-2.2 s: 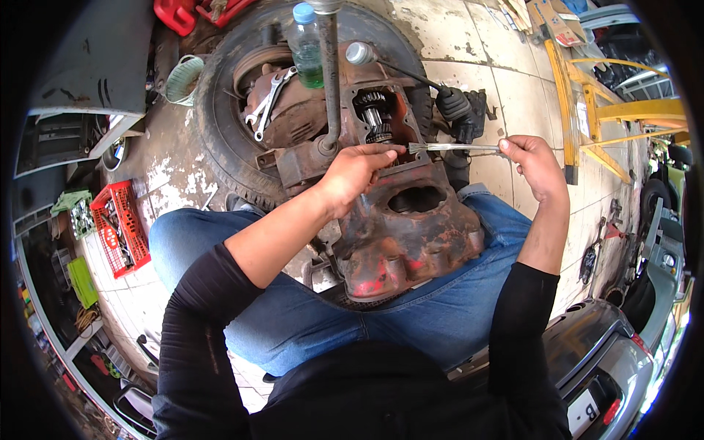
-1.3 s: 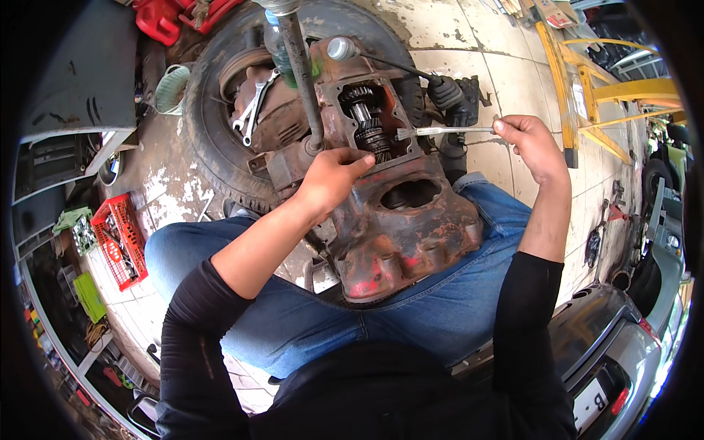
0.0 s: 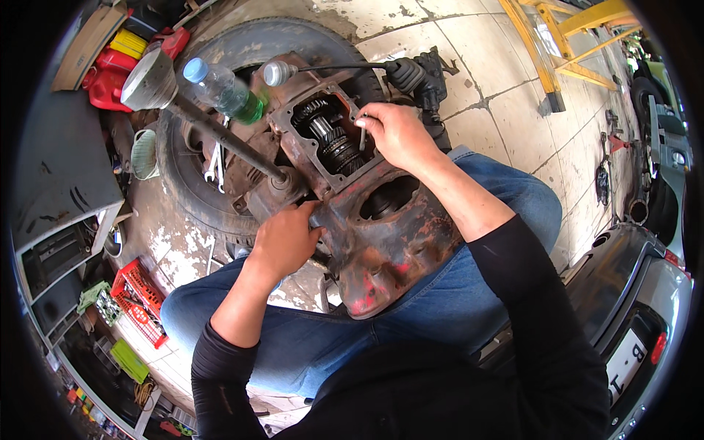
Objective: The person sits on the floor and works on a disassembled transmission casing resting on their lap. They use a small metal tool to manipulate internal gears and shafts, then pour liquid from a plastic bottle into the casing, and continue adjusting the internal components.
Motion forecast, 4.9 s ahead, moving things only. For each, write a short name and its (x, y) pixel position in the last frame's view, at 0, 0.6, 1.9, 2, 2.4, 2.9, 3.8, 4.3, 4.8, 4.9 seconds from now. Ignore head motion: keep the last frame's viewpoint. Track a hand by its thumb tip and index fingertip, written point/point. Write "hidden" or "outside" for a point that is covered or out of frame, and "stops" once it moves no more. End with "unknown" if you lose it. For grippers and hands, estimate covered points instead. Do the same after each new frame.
thin metal hand tool: (363, 131) (360, 118) (367, 121) (367, 126) (371, 117) (370, 124) (364, 137) (360, 130) (351, 124) (352, 125)
left hand: (319, 230)/(312, 204) (312, 231)/(303, 200) (306, 233)/(293, 206) (302, 231)/(288, 208) (276, 215)/(257, 196) (266, 221)/(250, 203) (274, 208)/(259, 203) (277, 211)/(262, 206) stops
right hand: (359, 122)/(359, 119) (358, 104)/(356, 107) (363, 126)/(362, 124) (361, 127)/(359, 125) (367, 116)/(366, 118) (365, 124)/(365, 124) (360, 140)/(359, 140) (357, 131)/(355, 129) (347, 130)/(344, 128) (345, 129)/(344, 126)

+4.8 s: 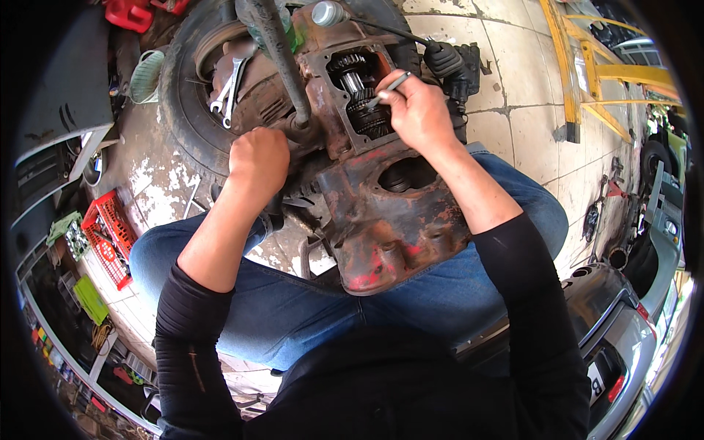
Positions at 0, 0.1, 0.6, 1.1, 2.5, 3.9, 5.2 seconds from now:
right hand: (383, 94)/(381, 91) (382, 92)/(381, 89) (387, 84)/(387, 82) (389, 82)/(386, 81) (393, 83)/(392, 81) (390, 83)/(390, 82) (386, 93)/(381, 93)

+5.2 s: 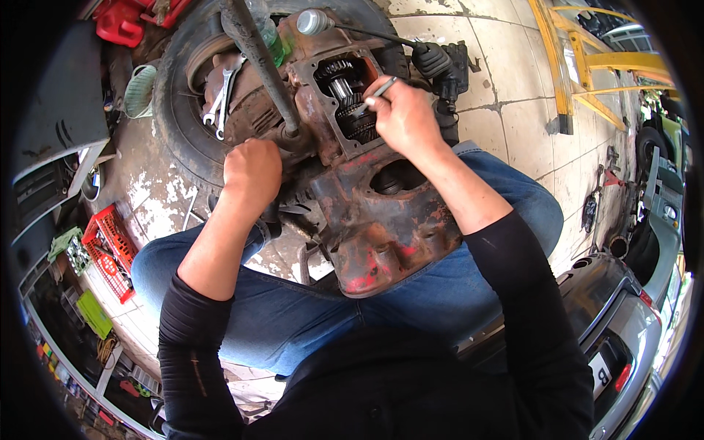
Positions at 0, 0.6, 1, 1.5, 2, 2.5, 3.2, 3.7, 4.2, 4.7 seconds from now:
thin metal hand tool: (377, 93) (385, 97) (396, 93) (389, 97) (385, 109) stops
right hand: (375, 97)/(370, 97) (383, 98)/(380, 95) (392, 94)/(392, 92) (385, 101)/(384, 100) (384, 109)/(383, 108) (389, 109)/(387, 107) stops

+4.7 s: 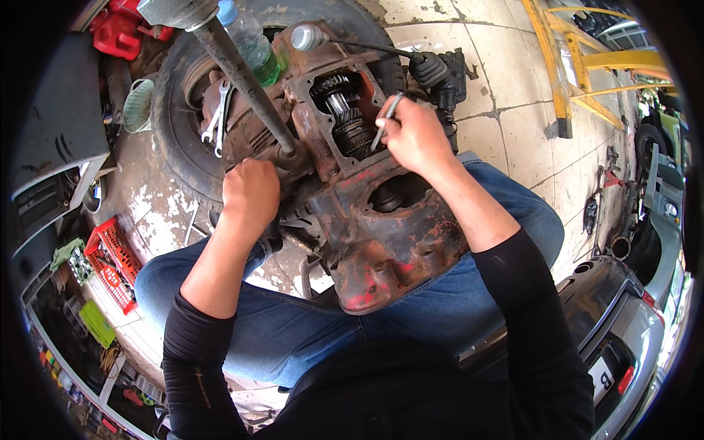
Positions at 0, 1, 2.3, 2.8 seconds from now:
thin metal hand tool: (386, 121) (366, 131) (383, 117) (391, 114)
right hand: (382, 121)/(385, 120) (362, 132)/(361, 131) (383, 116)/(380, 114) (385, 118)/(384, 117)

